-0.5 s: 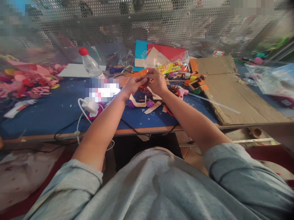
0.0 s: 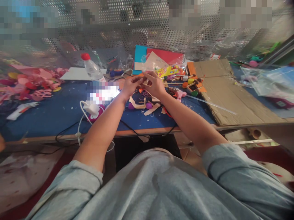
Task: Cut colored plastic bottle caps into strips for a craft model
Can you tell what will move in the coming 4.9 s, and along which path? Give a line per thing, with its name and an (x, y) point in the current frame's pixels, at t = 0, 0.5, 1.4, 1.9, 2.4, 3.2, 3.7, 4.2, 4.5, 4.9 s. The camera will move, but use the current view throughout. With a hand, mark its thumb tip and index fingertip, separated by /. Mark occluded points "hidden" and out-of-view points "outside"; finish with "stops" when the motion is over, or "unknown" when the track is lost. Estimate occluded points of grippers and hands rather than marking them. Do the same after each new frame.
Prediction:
dark red clay piece: (145, 81) (145, 80) (144, 80) (145, 80) (129, 79) (132, 80) (132, 82) (134, 82) (136, 83) (138, 85)
left hand: (144, 78)/(143, 80) (145, 78)/(144, 79) (144, 77)/(143, 79) (144, 80)/(144, 81) (129, 67)/(128, 72) (127, 67)/(128, 70) (130, 67)/(132, 75) (137, 72)/(134, 71) (139, 73)/(135, 77) (142, 76)/(139, 75)
right hand: (142, 84)/(140, 73) (143, 82)/(141, 77) (141, 84)/(141, 76) (144, 84)/(141, 78) (161, 64)/(158, 68) (149, 74)/(151, 72) (151, 67)/(151, 78) (150, 69)/(149, 75) (148, 73)/(151, 74) (152, 67)/(148, 80)

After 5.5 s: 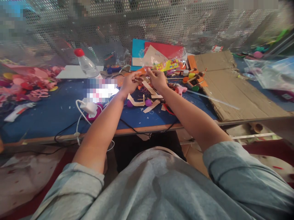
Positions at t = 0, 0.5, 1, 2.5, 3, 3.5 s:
left hand: (145, 81)/(142, 75) (134, 81)/(136, 81) (133, 82)/(134, 82) unknown
right hand: (146, 64)/(147, 77) (147, 66)/(147, 74) (148, 67)/(146, 75) (148, 64)/(145, 70) (141, 73)/(144, 73) unknown

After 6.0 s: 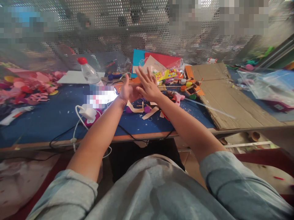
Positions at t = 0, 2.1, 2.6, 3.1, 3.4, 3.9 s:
left hand: (126, 73)/(147, 79) (133, 75)/(152, 83) (135, 74)/(153, 86) (133, 71)/(150, 84) (129, 70)/(146, 76) (149, 87)/(149, 86)
right hand: (135, 87)/(136, 70) (135, 87)/(135, 70) (135, 86)/(136, 69) (137, 83)/(138, 67) (134, 87)/(133, 72) (145, 79)/(143, 68)

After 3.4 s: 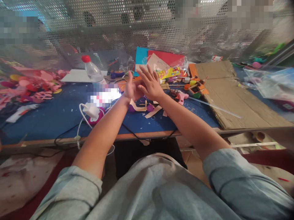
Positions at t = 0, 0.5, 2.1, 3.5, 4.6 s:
dark red clay piece: hidden hidden (139, 82) (130, 80) (132, 83)
cardboard model frame with purple clay balls: (140, 107) (140, 107) (140, 107) (138, 102) (137, 101)
left hand: (133, 68)/(149, 74) (153, 85)/(152, 85) (138, 72)/(138, 77) (126, 67)/(131, 73) (134, 71)/(134, 77)
right hand: (137, 85)/(136, 70) (148, 77)/(146, 66) (141, 83)/(142, 83) (149, 105)/(142, 101) (142, 104)/(143, 99)

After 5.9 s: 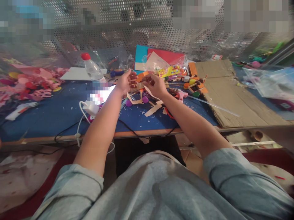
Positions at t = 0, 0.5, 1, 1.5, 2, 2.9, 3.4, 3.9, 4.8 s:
dark red clay piece: (132, 81) (139, 80) (140, 77) (141, 77) (137, 81) (144, 87) (145, 89) stops
left hand: (130, 64)/(135, 74) (145, 85)/(144, 81) (146, 83)/(146, 79) (145, 84)/(145, 79) (142, 84)/(141, 79) (144, 89)/(141, 89) stops
right hand: (143, 83)/(143, 81) (144, 76)/(145, 87) (145, 78)/(145, 84) (144, 75)/(146, 85) (134, 84)/(140, 85) (139, 89)/(138, 86) stops

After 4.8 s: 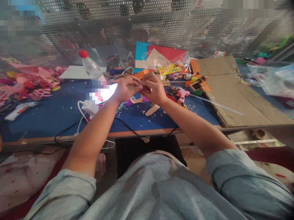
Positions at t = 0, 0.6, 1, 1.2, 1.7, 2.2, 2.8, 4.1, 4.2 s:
left hand: (143, 89)/(142, 88) (142, 89)/(142, 87) (143, 90)/(142, 87) (142, 90)/(142, 86) (144, 92)/(142, 88) (141, 86)/(141, 85) (139, 84)/(139, 82) (139, 84)/(138, 86) (139, 82)/(138, 85)
right hand: (138, 88)/(136, 86) (138, 89)/(136, 83) (139, 88)/(136, 83) (139, 88)/(135, 85) (138, 89)/(135, 87) (139, 88)/(138, 84) (141, 84)/(139, 79) (139, 87)/(138, 83) (139, 86)/(138, 83)

